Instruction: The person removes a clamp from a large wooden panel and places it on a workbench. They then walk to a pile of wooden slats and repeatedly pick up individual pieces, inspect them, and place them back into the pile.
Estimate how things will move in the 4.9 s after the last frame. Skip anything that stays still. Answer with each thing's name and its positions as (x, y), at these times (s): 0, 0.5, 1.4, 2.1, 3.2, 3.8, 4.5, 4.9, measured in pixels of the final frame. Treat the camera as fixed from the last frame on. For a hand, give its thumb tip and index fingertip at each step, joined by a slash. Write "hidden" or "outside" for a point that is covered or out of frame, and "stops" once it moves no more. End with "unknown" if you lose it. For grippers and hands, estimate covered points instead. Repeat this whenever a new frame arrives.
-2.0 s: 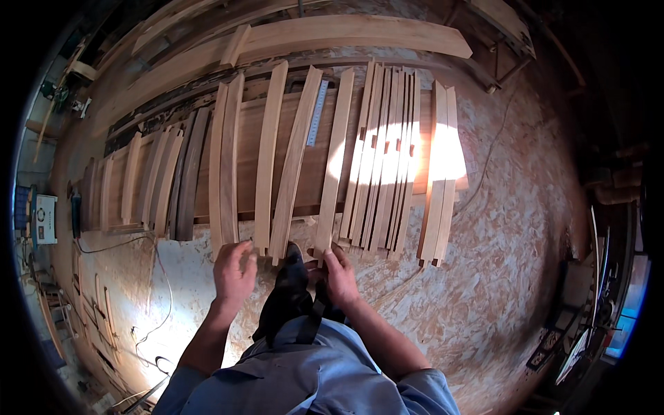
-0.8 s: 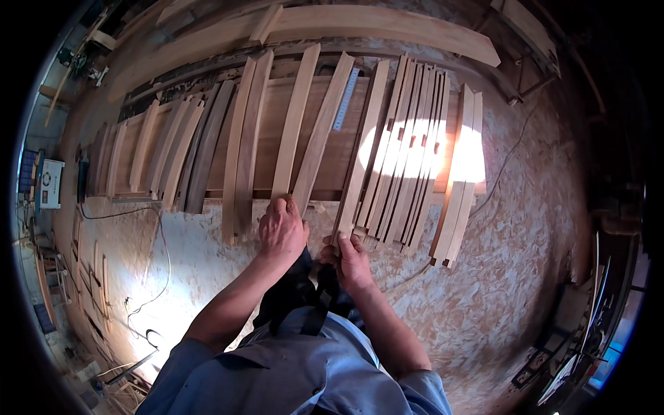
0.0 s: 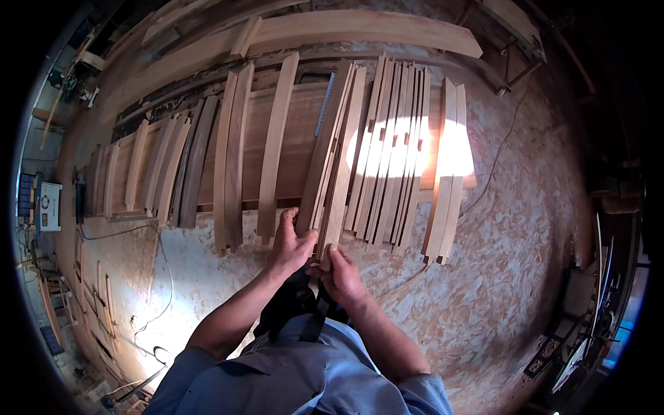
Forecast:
tan grooved wooden slat: (365, 143) (365, 143) (365, 143) (362, 157) (353, 179) (352, 169) (307, 154) (291, 154)
left hand: (312, 231)/(300, 210) (323, 238)/(304, 213) (325, 221)/(325, 211) (307, 230)/(296, 211) (319, 265)/(327, 233) (326, 272)/(327, 238) (284, 237)/(282, 214) (280, 226)/(271, 212)
right hand: (332, 246)/(319, 244) (329, 248)/(319, 247) (337, 241)/(324, 240) (343, 253)/(332, 255) (331, 269)/(338, 240) (333, 265)/(336, 242) (305, 235)/(304, 219) (296, 219)/(287, 208)

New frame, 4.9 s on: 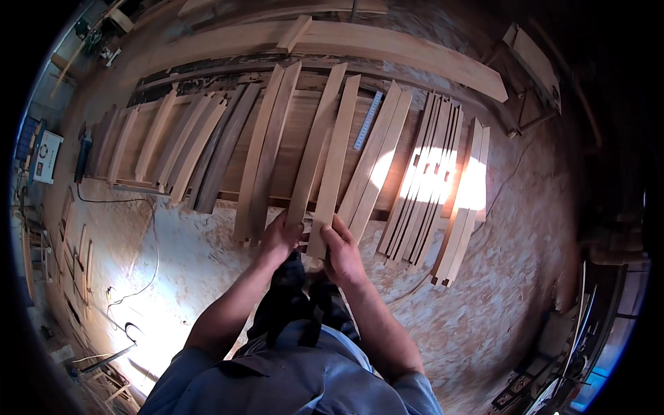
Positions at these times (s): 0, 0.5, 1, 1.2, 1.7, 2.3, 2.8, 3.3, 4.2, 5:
brown grooved wooden slat: (410, 173) (410, 173) (410, 173) (410, 173) (409, 174) (402, 188) (392, 197) (391, 195) (389, 197) (394, 193)
grooved wooden slat with mortise: (420, 176) (420, 176) (420, 176) (420, 176) (420, 176) (420, 176) (420, 176) (420, 176) (414, 185) (413, 193)
left hand: (301, 228)/(293, 213) (288, 240)/(287, 220) (291, 250)/(288, 222) (292, 241)/(289, 217) (290, 235)/(290, 220) (317, 277)/(316, 249) (360, 262)/(365, 255) (364, 260)/(365, 244) (361, 265)/(358, 235) (371, 266)/(365, 236)
right hand: (326, 224)/(316, 212) (306, 232)/(320, 214) (315, 253)/(317, 243) (367, 260)/(359, 260) (383, 252)/(374, 253) (357, 275)/(348, 276) (364, 290)/(359, 286) (383, 267)/(374, 269) (384, 262)/(373, 260) (383, 269)/(371, 266)

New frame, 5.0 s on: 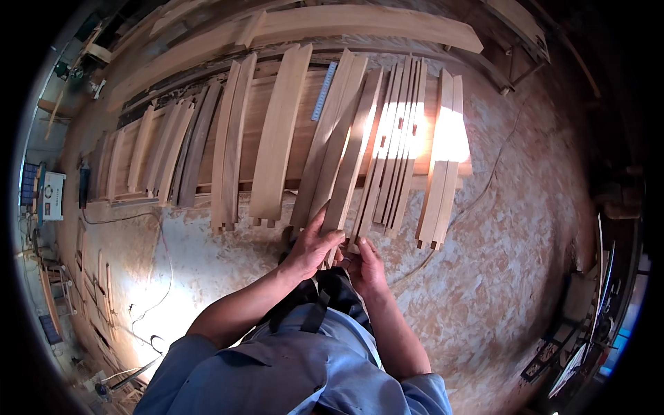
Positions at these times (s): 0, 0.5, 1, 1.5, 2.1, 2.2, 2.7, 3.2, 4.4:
brown grooved wooden slat: (353, 156) (354, 161) (358, 157) (364, 146) (366, 155) (367, 130) (367, 155) (376, 169) (387, 144)
grooved wooden slat with mortise: (378, 154) (377, 155) (377, 169) (380, 165) (385, 161) (374, 154) (340, 164) (357, 159) (372, 138)
left hand: (342, 234)/(336, 205) (334, 221)/(340, 218) (341, 223)/(347, 214) (348, 217)/(350, 206) (353, 255)/(340, 219) (358, 249)/(350, 218) (326, 233)/(323, 218) (352, 228)/(333, 207) (365, 232)/(363, 197)
right hand: (361, 238)/(350, 237) (363, 236)/(350, 235) (368, 251)/(356, 244) (373, 250)/(355, 244) (352, 266)/(350, 255) (337, 270)/(339, 255) (353, 233)/(340, 230) (366, 252)/(352, 248) (375, 231)/(370, 229)

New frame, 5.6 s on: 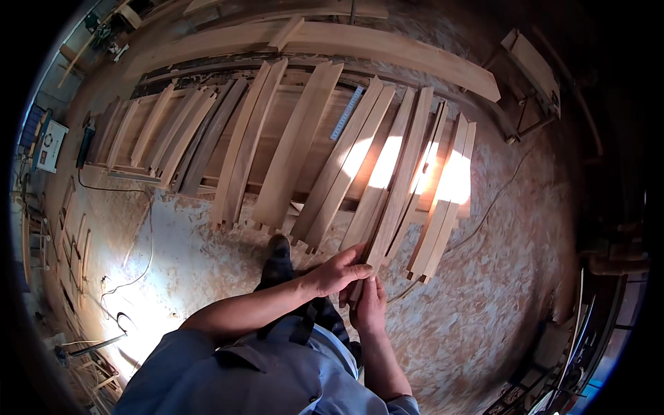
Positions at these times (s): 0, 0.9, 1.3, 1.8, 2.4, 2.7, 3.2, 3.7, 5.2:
reddish grooved wooden slat: (399, 192) (331, 151) (323, 143) (317, 145) (315, 149) (310, 152) (316, 161) (312, 159) (310, 153)
left hand: (369, 267)/(380, 251) (269, 214)/(258, 188) (274, 219)/(267, 196) (274, 212)/(277, 209) (260, 245)/(250, 218) (231, 202)/(215, 184) (229, 205)/(234, 206) (217, 212)/(220, 205) (273, 229)/(281, 224)
right hand: (370, 273)/(355, 275) (324, 261)/(327, 260) (318, 257)/(327, 249) (318, 254)/(322, 248) (323, 247)/(319, 248) (325, 248)/(319, 250) (332, 252)/(325, 253) (329, 248)/(320, 250) (324, 244)/(310, 247)

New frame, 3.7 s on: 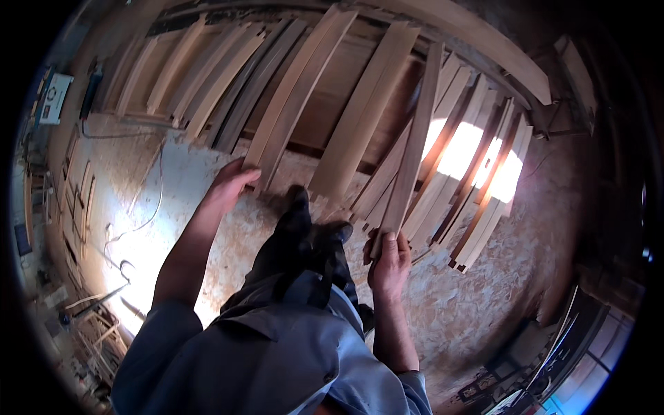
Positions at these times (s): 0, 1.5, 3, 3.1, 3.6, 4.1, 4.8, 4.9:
reddish grooved wooden slat: (413, 145) (401, 142) (394, 146) (394, 147) (396, 145) (396, 135) stops
left hand: (256, 170)/(258, 161) (324, 198)/(329, 190) (312, 189)/(317, 188) (314, 187)/(318, 187) (313, 187)/(319, 184) (310, 187)/(313, 183) (307, 199)/(305, 185) (300, 207)/(295, 183)
right hand: (391, 232)/(379, 230) (385, 225)/(368, 226) (384, 215)/(361, 213) (383, 214)/(362, 213) (386, 214)/(362, 211) (368, 210)/(359, 215) (378, 214)/(360, 214) (380, 215)/(361, 214)

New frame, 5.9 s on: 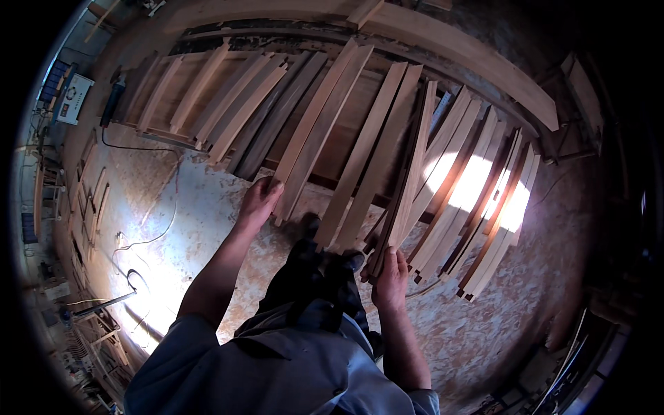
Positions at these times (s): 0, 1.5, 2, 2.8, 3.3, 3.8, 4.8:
reddish grooved wooden slat: (411, 173) (412, 174) (411, 170) (427, 182) (508, 243) (501, 260) (498, 258)
grey-brown wooden slat: (321, 132) (336, 137) (330, 129) stops
left hand: (282, 186)/(278, 181) (289, 215)/(286, 205) (279, 212)/(285, 208) (244, 213)/(243, 201) (409, 270)/(411, 242) (406, 247)/(408, 237) (407, 250)/(409, 254)
right hand: (394, 248)/(378, 248) (394, 247)/(378, 248) (392, 246)/(376, 248) (384, 271)/(388, 258) (437, 311)/(445, 299) (437, 319)/(440, 312) (436, 319)/(438, 314)

